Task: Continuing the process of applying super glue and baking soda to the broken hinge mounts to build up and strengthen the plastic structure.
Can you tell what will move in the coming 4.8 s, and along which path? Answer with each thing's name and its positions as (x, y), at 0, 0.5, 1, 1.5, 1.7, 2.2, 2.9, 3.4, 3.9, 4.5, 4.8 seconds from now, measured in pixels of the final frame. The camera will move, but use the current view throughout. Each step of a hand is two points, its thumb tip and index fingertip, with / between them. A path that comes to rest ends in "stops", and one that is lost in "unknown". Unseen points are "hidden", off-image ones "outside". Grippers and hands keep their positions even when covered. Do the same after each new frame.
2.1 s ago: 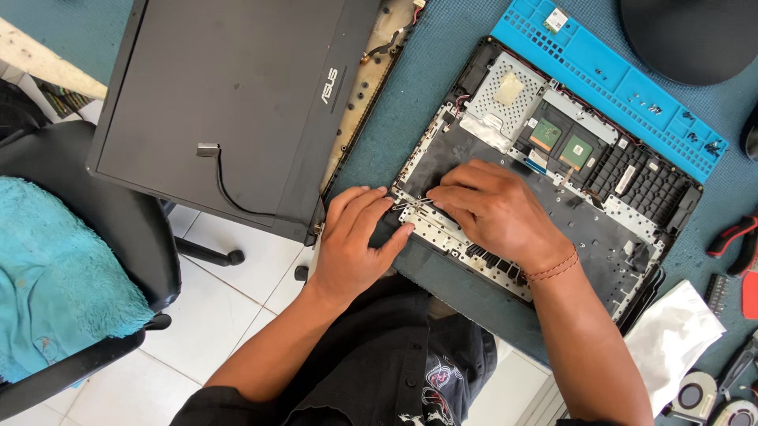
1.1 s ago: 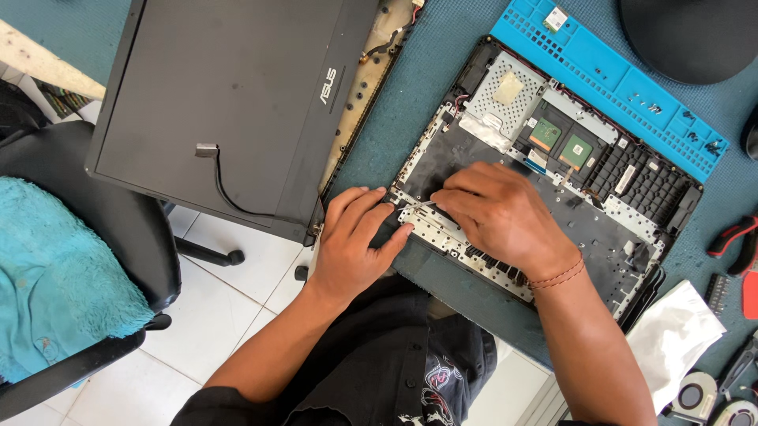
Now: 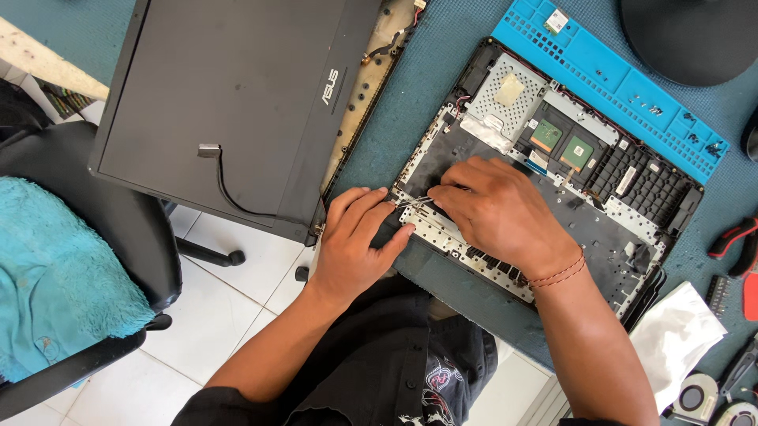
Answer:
silver metal tweezers: (422, 200) (442, 204) (455, 219) (463, 232) (460, 232) (422, 203) stops
left hand: (412, 223)/(394, 204) (410, 222)/(416, 210) (419, 225)/(424, 228) (423, 240)/(421, 241) (420, 238)/(418, 240) (422, 231)/(394, 198) (416, 224)/(396, 208) (418, 225)/(398, 205) (416, 224)/(399, 210) stops
right hand: (436, 198)/(438, 203) (450, 202)/(441, 202) (462, 219)/(448, 218) (465, 235)/(448, 232) (461, 234)/(446, 232) (435, 202)/(437, 206) (434, 200)/(440, 209) (433, 203)/(440, 210) (438, 204)/(439, 211) (441, 200)/(444, 213) (441, 201)/(446, 214)

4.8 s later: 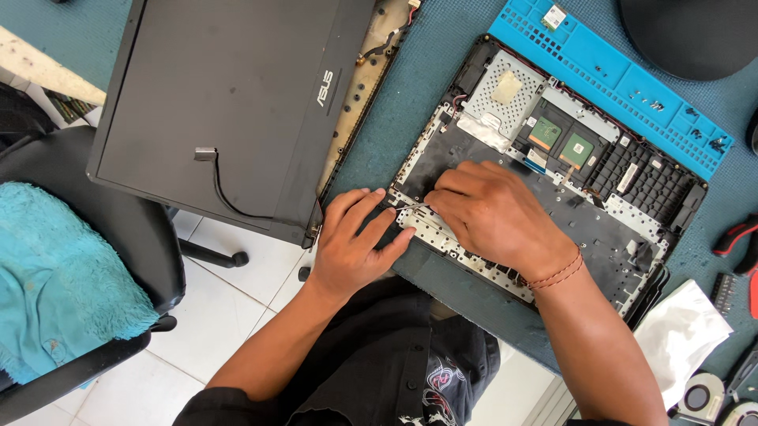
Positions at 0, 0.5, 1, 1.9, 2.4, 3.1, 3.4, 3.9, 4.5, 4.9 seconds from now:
silver metal tweezers: (422, 205) (447, 197) (434, 208) (426, 211) stops
right hand: (437, 201)/(442, 214) (459, 199)/(453, 196) (444, 205)/(440, 208) (443, 205)/(449, 221) (434, 205)/(447, 222) (442, 202)/(448, 216) (440, 206)/(449, 219) (443, 204)/(457, 224) (440, 204)/(453, 225) (437, 205)/(450, 223)

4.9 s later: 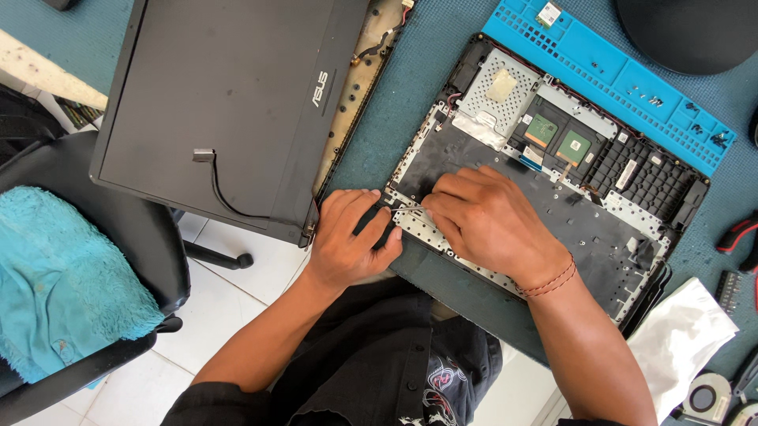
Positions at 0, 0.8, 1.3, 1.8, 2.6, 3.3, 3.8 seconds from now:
silver metal tweezers: (417, 206) (416, 207) (420, 207) (419, 207) (488, 195) (686, 295) (690, 319)
left hand: (401, 226)/(392, 212) (397, 228)/(392, 213) (394, 229)/(392, 211) (395, 229)/(390, 212) (396, 229)/(388, 209) (417, 235)/(394, 180) (418, 258)/(376, 168)
right hand: (431, 203)/(444, 220) (431, 201)/(440, 217) (434, 201)/(447, 220) (434, 204)/(442, 217) (491, 196)/(483, 183) (670, 303)/(679, 293) (702, 234)/(729, 220)

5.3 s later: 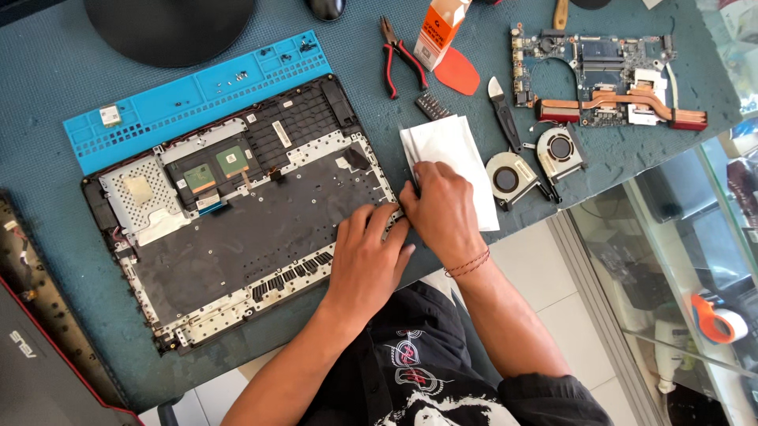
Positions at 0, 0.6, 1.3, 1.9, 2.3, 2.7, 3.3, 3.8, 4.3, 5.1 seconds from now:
laptop palmrest chassis with keyboard backplate: (243, 213) (243, 213) (263, 206) (263, 228) (292, 245) (313, 251) (337, 249) (301, 274) (298, 278) (276, 263)
left hand: (408, 246)/(404, 225) (168, 286)/(111, 291) (117, 277)/(127, 287) (88, 247)/(83, 293) (137, 202)/(125, 236) (175, 190)/(178, 210) (143, 326)/(138, 313) (260, 374)/(271, 374) (275, 373)/(293, 370) (174, 358)/(198, 339)
right hand: (410, 185)/(418, 172) (352, 125)/(374, 121) (366, 116)/(369, 112) (396, 171)/(402, 184) (426, 267)/(430, 243) (433, 300)/(444, 249) (467, 260)/(466, 261) (442, 266)/(466, 290) (178, 209)/(151, 195) (226, 129)/(223, 133)

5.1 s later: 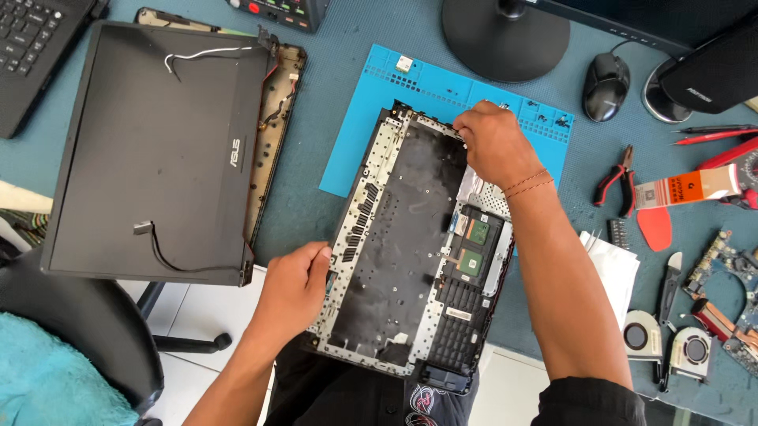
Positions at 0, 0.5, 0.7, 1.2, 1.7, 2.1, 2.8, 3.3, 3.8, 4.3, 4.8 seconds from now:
laptop palmrest chassis with keyboard backplate: (417, 245) (425, 233) (425, 234) (426, 232) (431, 234) (421, 223) (405, 230) (404, 227) (397, 228) stops
silver metal tweezers: (592, 241) (592, 241) (592, 241) (592, 241) (592, 241) (592, 241) (592, 241) (592, 241) (592, 241) (597, 249) (589, 306)
left hand: (318, 250)/(332, 249) (370, 219)/(339, 196) (386, 207)/(353, 184) (385, 198)/(356, 174) (341, 329)/(350, 341) (322, 299)/(327, 280) (340, 256)/(278, 221) (344, 221)/(289, 206) (339, 230)/(281, 202) (512, 301)/(502, 276) (558, 242)/(588, 244)
right hand: (463, 130)/(458, 131) (501, 148)/(498, 146) (521, 162)/(517, 158) (527, 169)/(523, 164) (525, 164)/(525, 160) (528, 163)/(533, 169) (538, 236)/(534, 240) (529, 263)/(527, 263) (596, 270)/(593, 264) (588, 262)/(591, 273) (572, 286)/(574, 283)

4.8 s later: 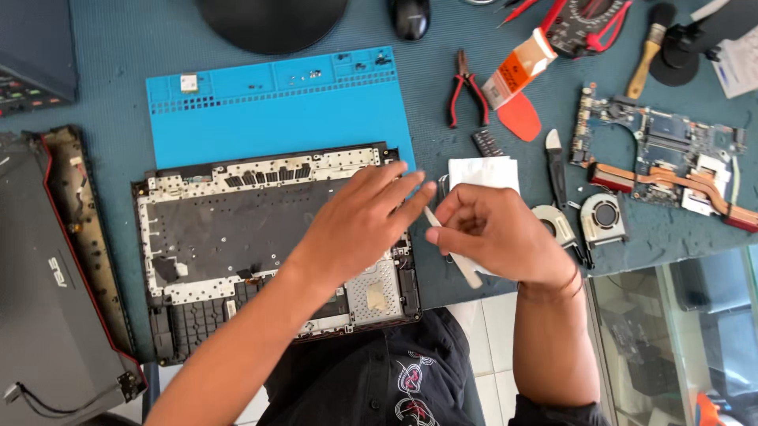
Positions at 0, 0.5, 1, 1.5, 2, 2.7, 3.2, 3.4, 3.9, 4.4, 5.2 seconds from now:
silver metal tweezers: (452, 250) (422, 126) (420, 120) (422, 119) (420, 123) (422, 124) (425, 122) (422, 123) (419, 124) (441, 117) (424, 124)
left hand: (400, 200)/(424, 189) (386, 147)/(396, 144) (378, 150)/(383, 142) (381, 150)/(381, 149) (381, 150)/(382, 151) (386, 150)/(383, 154) stops
right hand: (435, 234)/(438, 229) (400, 137)/(398, 133) (405, 131)/(403, 132) (410, 130)/(406, 129) (408, 131)/(404, 132) (408, 130)/(406, 134) (412, 130)/(408, 132) (409, 130)/(409, 136) (405, 131)/(405, 136) (423, 127)/(419, 126) (408, 134)/(410, 134)

